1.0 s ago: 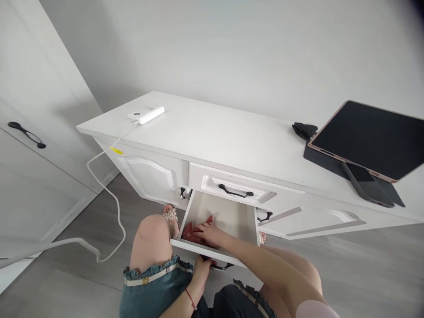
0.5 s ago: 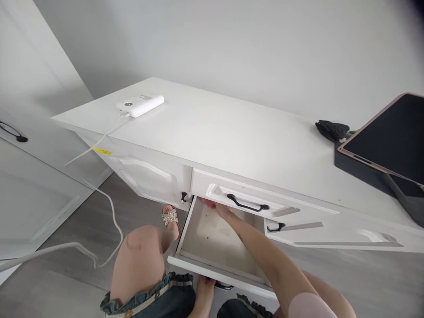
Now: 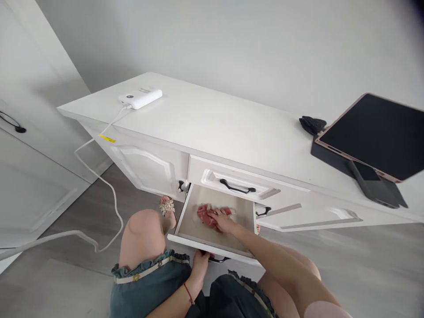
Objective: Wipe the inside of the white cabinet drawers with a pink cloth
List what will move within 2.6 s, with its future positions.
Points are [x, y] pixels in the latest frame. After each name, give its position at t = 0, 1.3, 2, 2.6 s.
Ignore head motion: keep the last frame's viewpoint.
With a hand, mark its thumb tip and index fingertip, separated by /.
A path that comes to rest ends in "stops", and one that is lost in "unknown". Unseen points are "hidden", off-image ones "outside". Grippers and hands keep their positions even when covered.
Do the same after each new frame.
pink patterned cloth: [209, 216] [225, 212] [258, 242] [206, 211]
right hand: [217, 223]/[207, 213] [230, 221]/[221, 214] [275, 256]/[257, 238] [214, 223]/[206, 210]

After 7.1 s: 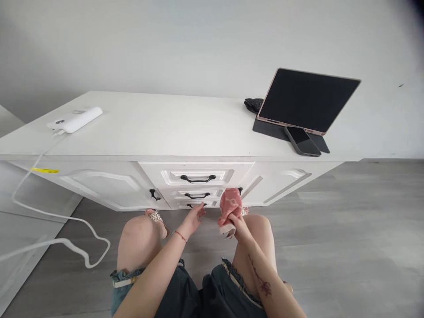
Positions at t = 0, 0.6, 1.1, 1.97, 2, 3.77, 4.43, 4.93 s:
pink patterned cloth: [230, 209] [170, 291] outside [165, 279] [168, 282] [126, 298] [180, 272] [209, 276]
left hand: [203, 203]/[202, 206] [168, 290]/[167, 278] outside/[175, 300] [148, 267]/[153, 259] [148, 264]/[150, 256] outside/[119, 309] [122, 292]/[139, 306] [180, 299]/[186, 282]
right hand: [226, 214]/[226, 216] outside/[182, 272] outside/[195, 302] [187, 272]/[182, 262] [194, 267]/[187, 259] [173, 237]/[148, 270] [225, 222]/[214, 227] [274, 215]/[259, 218]

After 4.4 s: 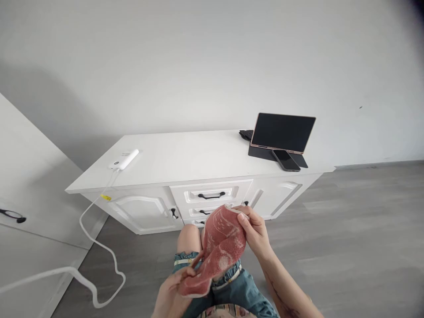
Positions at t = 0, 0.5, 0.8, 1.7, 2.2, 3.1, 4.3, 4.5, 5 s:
pink patterned cloth: [217, 247] [233, 251] [225, 226] [228, 240] [194, 247] [175, 259] [203, 207] [208, 203] [217, 195]
white top drawer with black handle: [211, 193] [211, 193] [211, 193] [211, 193] [211, 193] [214, 208] [220, 222] stops
left hand: [183, 267]/[193, 277] [216, 274]/[218, 267] [183, 237]/[179, 213] [196, 240]/[199, 237] [185, 253]/[182, 246] [172, 240]/[169, 239] [218, 224]/[215, 213] unknown
right hand: [238, 213]/[233, 218] [262, 207]/[256, 211] [271, 205]/[268, 195] [258, 210]/[255, 208] [210, 249]/[203, 247] [217, 226]/[216, 225] [223, 258]/[218, 257] stops

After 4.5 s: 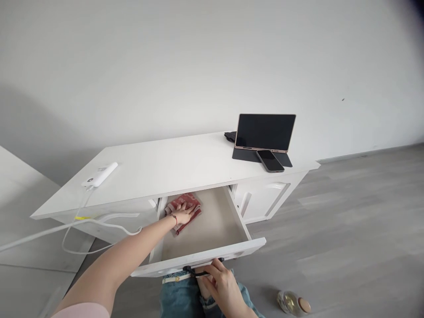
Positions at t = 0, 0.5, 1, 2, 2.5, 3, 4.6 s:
pink patterned cloth: [194, 213] [204, 203] [207, 233] [217, 197] [214, 233] [185, 207] [155, 231]
white top drawer with black handle: [203, 236] [202, 236] [201, 236] [204, 236] [202, 238] [201, 236] [200, 218]
right hand: [206, 277]/[199, 275] [205, 277]/[201, 275] [205, 277]/[201, 274] [200, 277]/[202, 274] [203, 276]/[200, 274] [203, 274]/[201, 275] [211, 238]/[207, 236]

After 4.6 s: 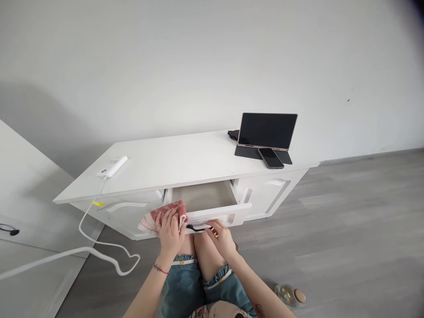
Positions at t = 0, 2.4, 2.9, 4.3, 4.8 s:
pink patterned cloth: [162, 216] [240, 221] [209, 223] hidden hidden
white top drawer with black handle: [203, 207] [199, 209] [199, 207] [200, 199] [200, 194]
left hand: [183, 220]/[182, 213] [228, 218]/[234, 217] [191, 220]/[195, 214] unknown
right hand: [213, 226]/[209, 223] [247, 198]/[243, 206] [247, 199]/[243, 207] [199, 204]/[197, 204] [200, 199]/[198, 198]

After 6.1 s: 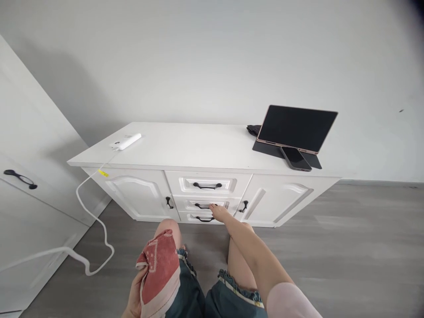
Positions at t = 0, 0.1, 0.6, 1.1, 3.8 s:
pink patterned cloth: [159, 273] [161, 273] [164, 274] [159, 277] [199, 231]
left hand: [154, 271]/[154, 264] [155, 270]/[156, 264] [155, 264]/[158, 263] [153, 272]/[152, 266] [204, 235]/[198, 236]
right hand: [214, 214]/[209, 209] [214, 214]/[209, 209] [210, 216]/[208, 208] [207, 222]/[206, 209] unknown

